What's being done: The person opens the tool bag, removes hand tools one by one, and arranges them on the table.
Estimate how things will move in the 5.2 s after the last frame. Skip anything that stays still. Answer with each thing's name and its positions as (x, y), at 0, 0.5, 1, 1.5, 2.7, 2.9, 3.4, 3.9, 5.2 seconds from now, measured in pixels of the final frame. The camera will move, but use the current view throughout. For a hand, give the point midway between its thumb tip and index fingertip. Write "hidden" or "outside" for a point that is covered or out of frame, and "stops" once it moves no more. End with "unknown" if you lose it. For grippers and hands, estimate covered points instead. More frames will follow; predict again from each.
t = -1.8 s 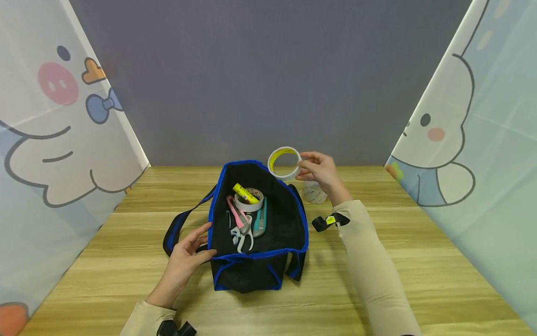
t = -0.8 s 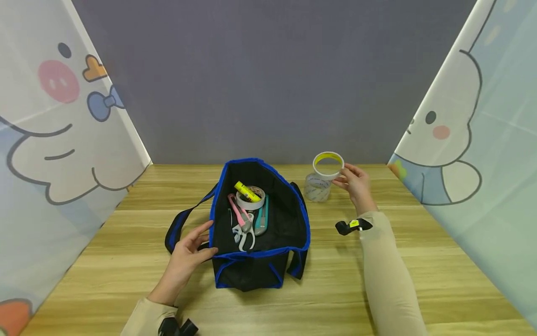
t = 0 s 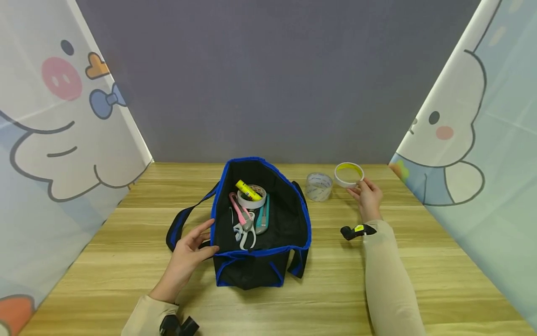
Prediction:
white tape roll with yellow core: (349, 175) (348, 185) (345, 192) stops
right hand: (365, 180) (362, 191) (358, 194) (359, 199) (330, 167) (320, 163) (290, 160) (264, 174) (260, 196)

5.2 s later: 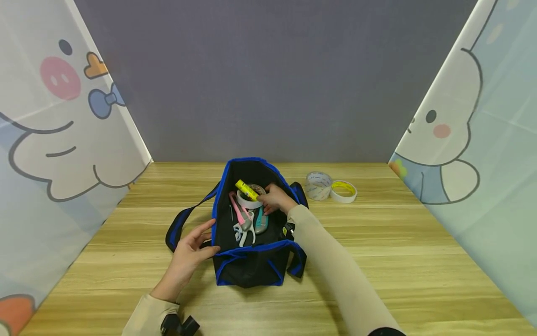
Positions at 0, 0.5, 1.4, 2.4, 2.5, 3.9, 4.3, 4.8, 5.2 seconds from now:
white tape roll with red-patterned core: (251, 197) (251, 203) (246, 200) (244, 194) (245, 193) (294, 169) (314, 168) (337, 172) (354, 175)
right hand: (260, 195) (258, 203) (253, 193) (251, 187) (251, 186) (308, 163) (329, 165) (353, 171) (371, 175)

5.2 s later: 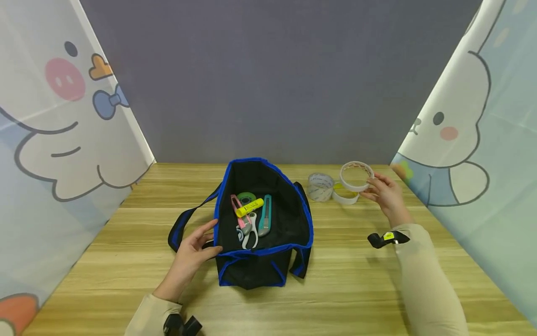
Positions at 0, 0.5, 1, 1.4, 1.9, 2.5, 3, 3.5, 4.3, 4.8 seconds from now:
white tape roll with red-patterned core: (357, 176) (368, 179) (375, 183) (376, 187) (372, 191) stops
right hand: (373, 176) (387, 182) (393, 187) (393, 192) (389, 196) (387, 198) (389, 188) (361, 164) (294, 148) (257, 170)

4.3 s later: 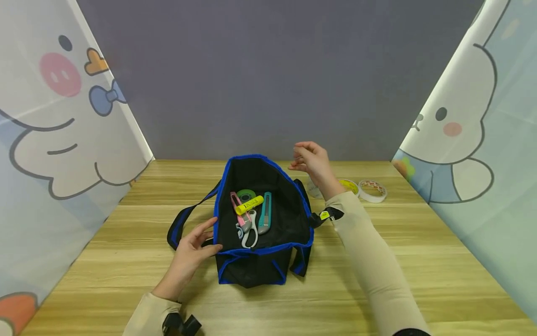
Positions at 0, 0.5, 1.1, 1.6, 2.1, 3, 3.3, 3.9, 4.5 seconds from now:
yellow glue stick: (249, 204) (249, 204) (249, 204) (249, 205) (251, 215) (251, 208) (254, 203) (272, 180) (306, 167)
right hand: (295, 145) (257, 168) (252, 191) (253, 201) (251, 209) (246, 197) (249, 190) (273, 166) (315, 154)

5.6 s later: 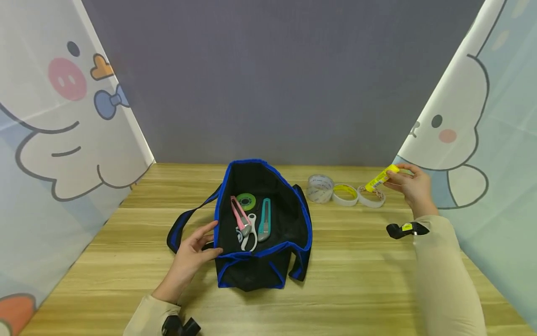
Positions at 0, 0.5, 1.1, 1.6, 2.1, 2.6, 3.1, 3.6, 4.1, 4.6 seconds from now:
yellow glue stick: (382, 178) (398, 186) (398, 191) (399, 194) stops
right hand: (396, 168) (410, 177) (410, 183) (409, 188) (412, 186) (416, 169) (385, 149) (338, 144) (298, 155) (267, 172)

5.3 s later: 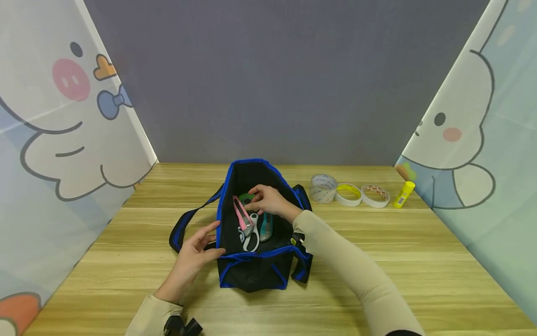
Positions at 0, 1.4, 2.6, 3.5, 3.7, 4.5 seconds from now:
pink utility knife: (243, 216) (244, 213) (254, 203) (270, 194) (278, 192) (315, 191)
right hand: (245, 203) (246, 224) (258, 212) (276, 208) (285, 207) (322, 208)

